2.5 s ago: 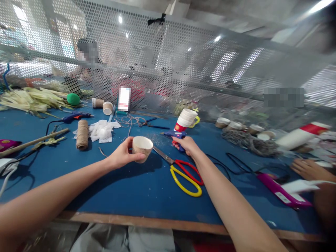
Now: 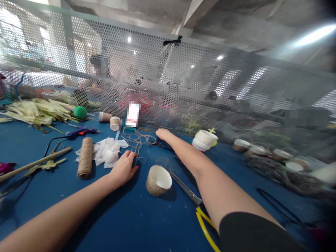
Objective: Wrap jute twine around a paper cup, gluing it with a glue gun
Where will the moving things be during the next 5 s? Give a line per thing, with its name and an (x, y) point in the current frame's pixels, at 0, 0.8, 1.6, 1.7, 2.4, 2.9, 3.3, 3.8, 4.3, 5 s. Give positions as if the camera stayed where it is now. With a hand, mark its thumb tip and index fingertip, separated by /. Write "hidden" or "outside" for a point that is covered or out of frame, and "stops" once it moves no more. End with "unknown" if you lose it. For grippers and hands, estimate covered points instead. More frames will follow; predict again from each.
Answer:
thin metal wire: hidden (164, 122) (192, 178) (192, 178) (177, 202) (173, 204) (168, 206) (169, 209) (167, 207) (166, 206)
left hand: (135, 166)/(137, 158) (135, 158)/(135, 152) (176, 211)/(194, 213) (176, 212)/(196, 212) (182, 201)/(177, 211) (175, 190)/(164, 186) (173, 190)/(167, 190) (175, 190)/(168, 190) (176, 189)/(166, 188) (171, 187)/(164, 182)

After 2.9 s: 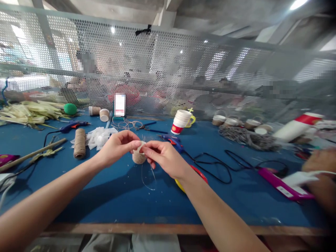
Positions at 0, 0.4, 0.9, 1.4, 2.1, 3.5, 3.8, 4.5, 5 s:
thin metal wire: (144, 155) (142, 158) (141, 159) (140, 158) (140, 158) (137, 150) (136, 150) (139, 152) (140, 154)
left hand: (144, 146)/(139, 147) (144, 147)/(141, 149) (143, 145)/(140, 148) (144, 144)/(140, 147) (141, 144)/(139, 145) (130, 132)/(128, 134) (131, 131)/(128, 133) (136, 136)/(137, 136) (139, 140)/(139, 142)
right hand: (141, 148)/(139, 153) (138, 154)/(134, 157) (137, 153)/(134, 156) (137, 151)/(134, 156) (137, 153)/(136, 159) (138, 157)/(137, 160) (136, 157)/(136, 163) (139, 158)/(137, 163) (140, 155)/(136, 163)

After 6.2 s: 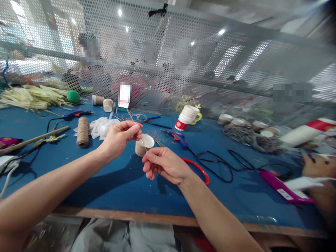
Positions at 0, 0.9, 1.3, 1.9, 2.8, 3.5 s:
left hand: (140, 126)/(140, 128) (135, 121)/(136, 123) (134, 121)/(136, 123) (136, 123)/(136, 124) stops

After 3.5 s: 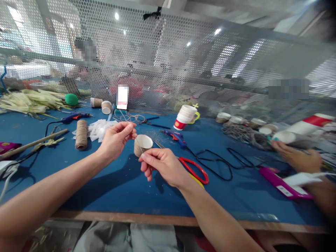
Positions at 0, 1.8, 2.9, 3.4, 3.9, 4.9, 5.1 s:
thin metal wire: (138, 146) (126, 163) stops
jute twine spool: (81, 135) (104, 114) (136, 127) stops
loose tangle of jute twine: (131, 118) (131, 121) (133, 101) (137, 102) (152, 105) (140, 105) (132, 91)
left hand: (134, 125)/(134, 126) (107, 119)/(106, 107) (141, 119)/(136, 115) (128, 104)/(122, 107) (106, 109)/(99, 109) (100, 101)/(98, 108) (93, 100)/(93, 106)
right hand: (141, 155)/(140, 162) (145, 121)/(145, 126) (132, 91)/(132, 90) (143, 89)/(143, 91) (170, 75)/(169, 76) (183, 74)/(184, 76) (197, 61)/(196, 64)

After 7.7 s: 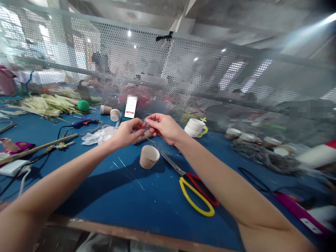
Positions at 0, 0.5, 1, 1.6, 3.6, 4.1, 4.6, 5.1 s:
loose tangle of jute twine: (145, 133) (147, 134) hidden (150, 162) (101, 155) (111, 136) (143, 111) (161, 127)
left hand: (146, 131)/(144, 130) (132, 111)/(131, 119) (106, 92)/(109, 100) (131, 105)/(134, 102) (97, 152)/(96, 149) (106, 129)/(106, 131) (134, 91)/(136, 88) (144, 123)/(145, 116)
right hand: (145, 121)/(147, 121) (151, 124)/(155, 132) (154, 137)/(157, 142) (157, 136)/(160, 141) unknown

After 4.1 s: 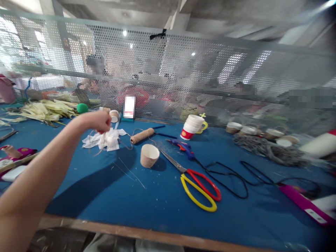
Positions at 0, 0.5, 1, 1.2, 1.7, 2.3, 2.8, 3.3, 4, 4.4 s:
twine-wrapped paper cup: (150, 156) (150, 156) (150, 156) (149, 156) (149, 153) (152, 150) stops
thin metal wire: (132, 173) (132, 173) (132, 173) (132, 173) (132, 173) (142, 185) (149, 163) (148, 158) (133, 148) (131, 147)
loose tangle of jute twine: (104, 137) (140, 111) (158, 125) (155, 128) stops
blue-handled pliers: (159, 130) (159, 130) (159, 130) (159, 130) (159, 130) (159, 130) (159, 130) (159, 130) (160, 127) (166, 107)
left hand: (105, 130)/(105, 132) (131, 91)/(133, 89) (143, 122)/(143, 115) (140, 141)/(138, 133) (130, 141)/(130, 139) (137, 181)/(138, 184) (157, 159)/(153, 160) (155, 156)/(148, 160) (142, 142)/(137, 145) (141, 139)/(137, 143)

